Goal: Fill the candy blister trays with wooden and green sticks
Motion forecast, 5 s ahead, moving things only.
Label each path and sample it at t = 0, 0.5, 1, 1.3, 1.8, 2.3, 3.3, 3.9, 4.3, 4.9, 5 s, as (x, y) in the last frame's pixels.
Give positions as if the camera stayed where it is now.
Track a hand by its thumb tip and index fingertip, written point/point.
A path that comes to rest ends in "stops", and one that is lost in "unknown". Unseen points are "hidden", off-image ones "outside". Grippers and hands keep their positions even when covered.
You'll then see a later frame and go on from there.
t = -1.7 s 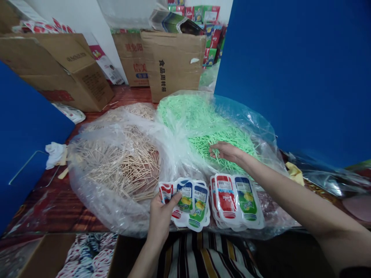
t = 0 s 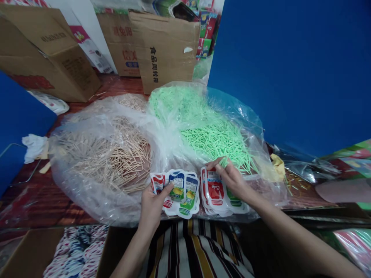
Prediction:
red and green candy pouch: (168, 187) (169, 188) (175, 189) (184, 191) (182, 189) (178, 187) (179, 185) (191, 192) (221, 189) (222, 194) (222, 194)
red and green candy pouch: hidden hidden hidden hidden hidden hidden hidden hidden (181, 193) (172, 194) (172, 193)
bunch of green sticks: (223, 163) (221, 168) (223, 166) (206, 162) (191, 167) (180, 181) hidden hidden hidden hidden hidden
left hand: (173, 184)/(169, 180) (176, 186)/(171, 181) (180, 185)/(175, 182) (187, 188)/(184, 182) (185, 186)/(181, 181) (176, 181)/(176, 179) (176, 186)/(174, 180) (191, 193)/(188, 188) (175, 186)/(169, 185) (166, 183)/(162, 189) (166, 184)/(162, 190)
right hand: (217, 166)/(211, 168) (215, 170)/(214, 172) (220, 164)/(216, 170) (208, 154)/(202, 158) (187, 170)/(183, 171) (184, 182)/(178, 165) (184, 181)/(185, 180) (202, 193)/(201, 187) (231, 185)/(239, 171) (187, 179)/(183, 170) (180, 178)/(177, 171)

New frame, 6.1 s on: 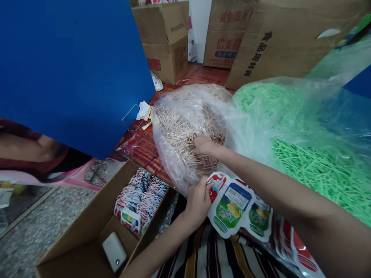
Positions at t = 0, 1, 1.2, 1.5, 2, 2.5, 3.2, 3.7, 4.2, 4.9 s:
red and green candy pouch: (226, 202) (234, 212) (233, 212) (232, 212) (223, 200) (220, 193) (224, 189) (227, 182) (224, 178) (224, 181)
bunch of wooden sticks: hidden hidden hidden (203, 151) (211, 151) (222, 142) (228, 151) (222, 155) hidden hidden
left hand: (210, 184)/(214, 188) (219, 190)/(220, 194) (219, 189)/(220, 194) (218, 189)/(219, 193) (211, 182)/(213, 186) (208, 178)/(209, 179) (214, 175)/(214, 176) (215, 172)/(213, 172) (217, 173)/(214, 170) (220, 175)/(215, 174)
right hand: (193, 152)/(196, 148) (203, 162)/(204, 159) (202, 164)/(201, 158) (204, 162)/(203, 159) (204, 153)/(209, 156) (216, 141)/(214, 145) (224, 155)/(214, 155) (224, 152)/(213, 154) (225, 171)/(214, 156) (228, 180)/(218, 166)

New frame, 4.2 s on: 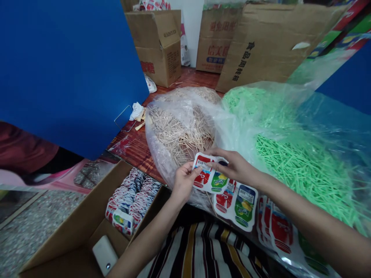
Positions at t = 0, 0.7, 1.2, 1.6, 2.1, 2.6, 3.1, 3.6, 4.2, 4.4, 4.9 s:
red and green candy pouch: (210, 173) (211, 176) (216, 178) (221, 182) (224, 183) (224, 181) (220, 179) (222, 183) (220, 188) (219, 186) (217, 186)
left hand: (203, 168)/(202, 165) (206, 170)/(202, 169) (216, 179)/(212, 172) (220, 177)/(215, 172) (223, 183)/(218, 176) (225, 182)/(220, 178) (214, 178)/(218, 174) (215, 182)/(222, 181) (213, 183)/(220, 184) stops
right hand: (210, 165)/(201, 152) (212, 173)/(204, 162) (215, 171)/(210, 165) (221, 169)/(219, 169) (224, 169)/(222, 170) (221, 176)/(224, 178) (232, 181)/(223, 179) (229, 191)/(222, 183) (233, 196)/(226, 189) (229, 192)/(222, 188) (226, 191)/(221, 188)

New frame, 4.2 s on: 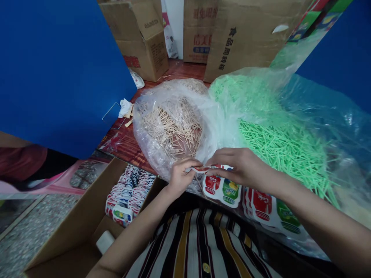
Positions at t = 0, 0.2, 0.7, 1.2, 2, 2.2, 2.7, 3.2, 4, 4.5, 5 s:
red and green candy pouch: (203, 169) (202, 168) (201, 169) (206, 168) (211, 165) (211, 165) (213, 166) (218, 166) (221, 164) (220, 165) (218, 165)
left hand: (198, 167)/(204, 167) (197, 168)/(203, 168) (196, 168)/(202, 168) (199, 168)/(205, 168) (206, 165)/(205, 169) (208, 164)/(206, 165) (214, 165)/(212, 162) (224, 164)/(219, 163) stops
right hand: (211, 173)/(207, 169) (208, 170)/(203, 169) (206, 170)/(203, 169) (210, 168)/(205, 167) (216, 161)/(212, 163) (219, 157)/(214, 158) (219, 157)/(220, 162) (226, 157)/(228, 162) (274, 136)/(271, 138) (250, 144)/(251, 139) (261, 140)/(261, 139)

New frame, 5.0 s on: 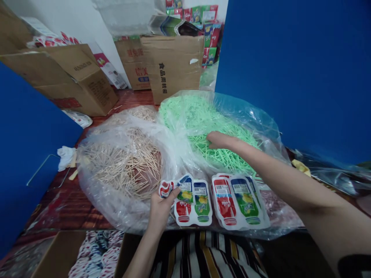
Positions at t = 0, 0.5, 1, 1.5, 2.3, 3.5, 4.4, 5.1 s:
red and green candy pouch: (177, 189) (178, 190) (180, 191) (181, 191) (178, 193) (184, 193) stops
left hand: (180, 188)/(178, 186) (182, 189)/(179, 187) (183, 190)/(180, 187) (184, 190)/(181, 187) stops

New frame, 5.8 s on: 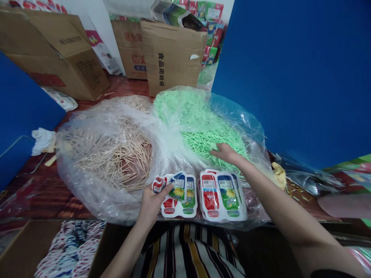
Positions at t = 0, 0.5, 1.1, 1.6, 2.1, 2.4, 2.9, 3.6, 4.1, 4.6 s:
red and green candy pouch: (170, 186) (171, 186) (170, 185) (171, 186) (171, 186) (171, 186) (171, 184) (179, 187) stops
bunch of green sticks: (215, 148) (221, 149) (223, 144) (223, 144) (223, 143) (224, 140) (224, 144) (197, 148) (193, 158) (191, 157)
left hand: (173, 184)/(171, 182) (174, 184)/(172, 182) (173, 184)/(171, 182) (174, 185)/(171, 182) (174, 185)/(171, 182) (174, 184)/(172, 181) (175, 182)/(172, 180) (183, 181)/(180, 179) stops
right hand: (208, 152)/(214, 153) (216, 140)/(220, 144) (218, 143)/(215, 148) (216, 146)/(217, 140) (218, 144)/(215, 140) (220, 139)/(215, 138) (225, 133)/(225, 135) (193, 147)/(196, 144) (190, 156)/(189, 156) (189, 153)/(190, 152)

